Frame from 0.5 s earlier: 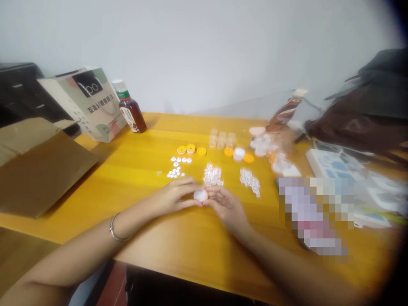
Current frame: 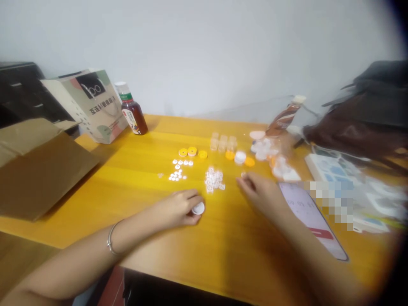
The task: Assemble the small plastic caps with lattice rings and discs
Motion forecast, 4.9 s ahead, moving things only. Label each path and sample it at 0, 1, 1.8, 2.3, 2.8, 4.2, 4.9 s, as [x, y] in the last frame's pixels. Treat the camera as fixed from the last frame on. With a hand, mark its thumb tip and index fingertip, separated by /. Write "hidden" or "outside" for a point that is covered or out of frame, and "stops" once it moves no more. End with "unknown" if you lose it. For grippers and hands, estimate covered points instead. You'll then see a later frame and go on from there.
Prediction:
left hand: [198, 212]/[203, 206] [206, 196]/[209, 195] [200, 191]/[201, 191] [201, 193]/[204, 189] [206, 197]/[208, 189] [208, 201]/[211, 193] [205, 197]/[211, 191]
right hand: [236, 181]/[239, 187] [247, 184]/[250, 190] [212, 195]/[216, 196] [214, 196]/[218, 199] [216, 195]/[215, 195] [213, 197]/[210, 202] [215, 196]/[213, 193]

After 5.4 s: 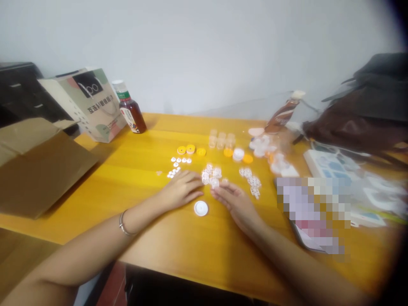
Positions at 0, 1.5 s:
left hand: [203, 193]/[207, 185] [199, 184]/[202, 176]
right hand: [216, 188]/[219, 186] [213, 193]/[212, 193]

